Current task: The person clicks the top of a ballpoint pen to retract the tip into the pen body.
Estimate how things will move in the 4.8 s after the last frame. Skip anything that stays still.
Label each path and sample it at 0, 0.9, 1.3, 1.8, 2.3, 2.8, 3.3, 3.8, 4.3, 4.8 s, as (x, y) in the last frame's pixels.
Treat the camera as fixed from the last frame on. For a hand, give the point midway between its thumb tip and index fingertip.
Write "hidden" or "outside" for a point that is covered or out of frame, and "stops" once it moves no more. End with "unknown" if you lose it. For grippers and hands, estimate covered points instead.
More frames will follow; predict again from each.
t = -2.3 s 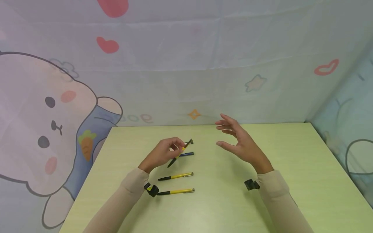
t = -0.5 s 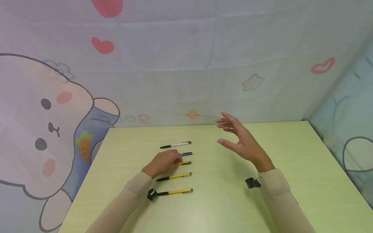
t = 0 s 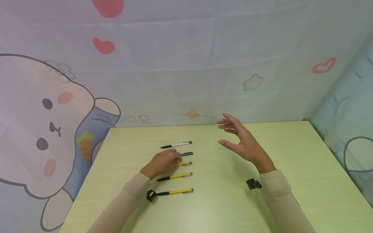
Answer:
yellow ballpoint pen: (175, 177) (175, 177) (175, 177) (175, 177) (175, 177) (175, 177) (175, 177) (183, 175) (184, 177) (184, 167)
left hand: (179, 160) (180, 163) (180, 165) (180, 169) (180, 173) (179, 174) (179, 172) (180, 173) (179, 172) (180, 166)

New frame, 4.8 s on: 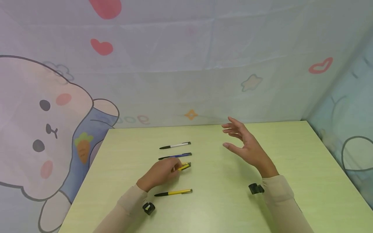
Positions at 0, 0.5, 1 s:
yellow ballpoint pen: (181, 168) (183, 159) (187, 153)
left hand: (179, 166) (182, 158) (189, 148)

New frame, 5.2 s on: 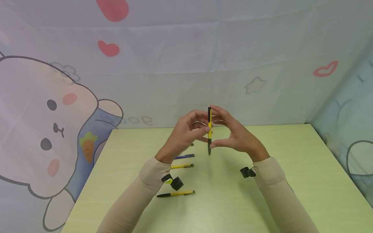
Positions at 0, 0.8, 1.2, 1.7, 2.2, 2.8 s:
yellow ballpoint pen: (210, 131) (210, 131) (210, 130) (209, 130) (202, 133) (192, 144)
left hand: (208, 124) (208, 124) (208, 124) (208, 125) (201, 127) (192, 138)
right hand: (209, 126) (209, 126) (209, 126) (209, 126) (210, 128) (213, 132)

